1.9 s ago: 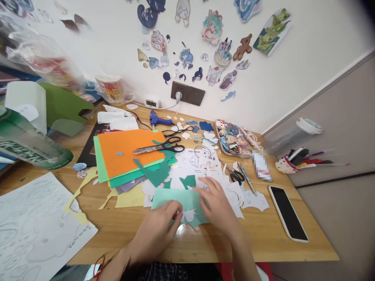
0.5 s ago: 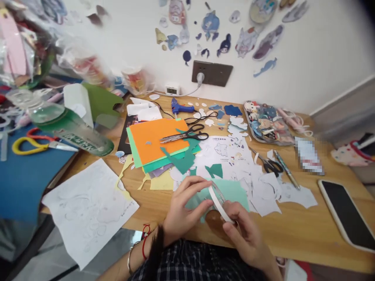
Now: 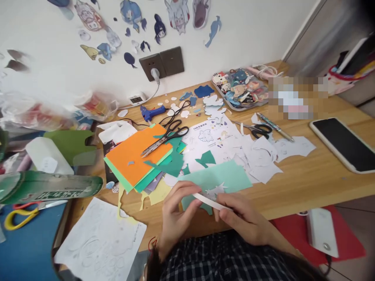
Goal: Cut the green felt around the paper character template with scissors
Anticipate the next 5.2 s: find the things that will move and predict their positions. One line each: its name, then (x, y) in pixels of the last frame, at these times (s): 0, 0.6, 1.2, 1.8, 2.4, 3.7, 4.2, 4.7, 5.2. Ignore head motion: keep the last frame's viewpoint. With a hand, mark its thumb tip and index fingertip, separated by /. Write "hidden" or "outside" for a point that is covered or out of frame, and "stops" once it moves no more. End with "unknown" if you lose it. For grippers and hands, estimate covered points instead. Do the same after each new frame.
white tape roll: (210, 202) (212, 193) (216, 191) (211, 205) (215, 205) (232, 222) (229, 213) (236, 206) (244, 187)
left hand: (199, 198)/(201, 191) (192, 183)/(195, 178) (216, 212)/(215, 208) (196, 191)/(204, 198) (197, 200)/(198, 192) (212, 219)/(215, 214) (213, 225)/(213, 217) (212, 199)/(214, 206) (209, 207)/(214, 203)
right hand: (219, 209)/(219, 221) (228, 217)/(217, 192) (233, 183)/(232, 186) (231, 210)/(211, 203) (221, 221)/(205, 204) (220, 238)/(216, 232) (222, 232)/(216, 230) (227, 201)/(226, 194) (228, 185)/(231, 191)

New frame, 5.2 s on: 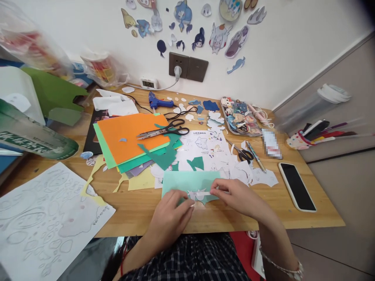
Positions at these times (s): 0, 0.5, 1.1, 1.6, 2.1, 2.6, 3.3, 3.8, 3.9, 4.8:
white tape roll: (226, 195) (222, 207) (221, 215) (216, 206) (218, 207) (216, 216) (214, 219) (209, 223) (209, 226) (207, 222)
left hand: (190, 205)/(195, 204) (191, 208)/(194, 201) (191, 197)/(197, 184) (190, 201)/(192, 186) (190, 201)/(191, 199) (190, 208)/(192, 199) (198, 208)/(201, 192) (195, 207)/(197, 201) (196, 207)/(197, 204) (197, 196)/(194, 198)
right hand: (212, 190)/(213, 196) (211, 201)/(213, 209) (205, 204)/(209, 210) (199, 194)/(202, 199) (197, 192)/(203, 197) (201, 193)/(205, 197) (200, 194)/(204, 196) (200, 194)/(202, 201) (201, 195)/(202, 203) (201, 199)/(200, 200)

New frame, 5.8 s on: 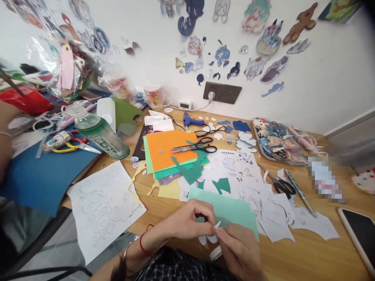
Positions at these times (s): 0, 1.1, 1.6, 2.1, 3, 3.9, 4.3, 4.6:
white tape roll: (218, 250) (223, 244) (227, 254) (232, 265) (219, 274) (211, 251) (214, 257) (216, 264)
small white paper character template: (211, 233) (216, 231) (222, 238) (205, 217) (208, 207) stops
left hand: (215, 233)/(212, 237) (222, 227)/(220, 230) (222, 234)/(220, 240) (207, 217)/(209, 217) (222, 233)/(218, 237) (200, 219)/(204, 218) (204, 225)/(207, 210) (205, 232)/(207, 234)
right hand: (223, 237)/(216, 231) (227, 234)/(226, 231) (227, 230)/(234, 241) (233, 238)/(243, 229) (210, 242)/(212, 211) (206, 217)/(204, 215) (208, 225)/(207, 228) (210, 230)/(210, 238)

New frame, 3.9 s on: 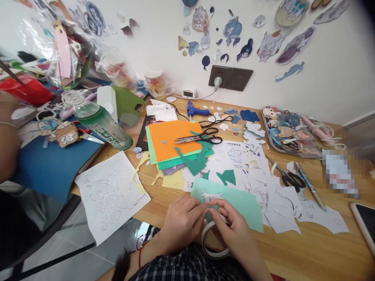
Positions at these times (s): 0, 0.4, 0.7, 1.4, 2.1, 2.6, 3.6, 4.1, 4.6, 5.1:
white tape roll: (216, 240) (218, 246) (221, 253) (224, 243) (221, 236) (222, 240) (225, 246) (225, 247) (227, 245) (230, 243)
small white paper character template: (212, 197) (212, 197) (212, 197) (212, 197) (212, 197) (216, 202) (217, 203) (215, 206) stops
left hand: (205, 210)/(208, 208) (209, 215)/(212, 201) (210, 223)/(212, 224) (199, 203)/(215, 204) (201, 196)/(204, 188) (208, 204)/(209, 199) (222, 210)/(216, 224) (219, 215)/(217, 221) (217, 215)/(211, 219) (219, 217)/(214, 221)
right hand: (210, 207)/(209, 206) (213, 215)/(211, 219) (215, 221)/(215, 227) (225, 213)/(238, 207) (221, 207)/(235, 203) (222, 209)/(234, 205) (221, 217)/(232, 208) (218, 217)/(224, 206) stops

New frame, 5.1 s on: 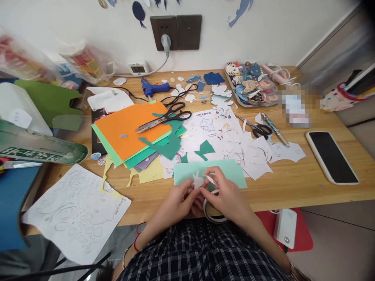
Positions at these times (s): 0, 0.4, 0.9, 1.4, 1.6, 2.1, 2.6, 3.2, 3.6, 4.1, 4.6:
white tape roll: (216, 208) (216, 210) (225, 211) (225, 208) (224, 208) (221, 208) (218, 207) (207, 199) (206, 200) (205, 200) (210, 198)
small white paper character template: (197, 181) (202, 181) (204, 186) (205, 191) (205, 191) (200, 192) (197, 190) (190, 186) (190, 186) (190, 186) (191, 183)
left hand: (201, 189)/(198, 195) (201, 185)/(200, 194) (203, 187)/(202, 196) (202, 191)/(204, 201) (203, 190)/(204, 201) (203, 193)/(199, 203) (204, 192)/(199, 202) (199, 184)/(198, 194) (199, 184)/(197, 194) (199, 184)/(198, 194) (201, 180)/(198, 192)
right hand: (202, 188)/(205, 177) (203, 190)/(205, 181) (212, 194)/(207, 198) (213, 194)/(212, 187) (211, 193)/(212, 188) (209, 193)/(212, 187) (209, 190)/(210, 188) (205, 185)/(208, 189) (205, 186)/(209, 194) (206, 187)/(208, 196) (208, 187)/(207, 195)

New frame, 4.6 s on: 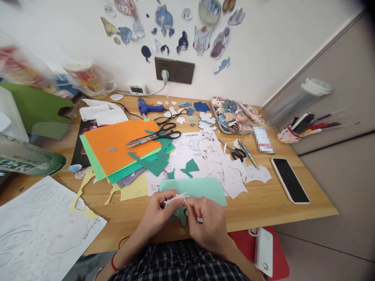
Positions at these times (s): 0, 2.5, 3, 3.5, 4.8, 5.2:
small white paper character template: (176, 199) (184, 102) hidden hidden (186, 104) (187, 106)
left hand: (185, 196)/(181, 209) (195, 100)/(183, 118) unknown

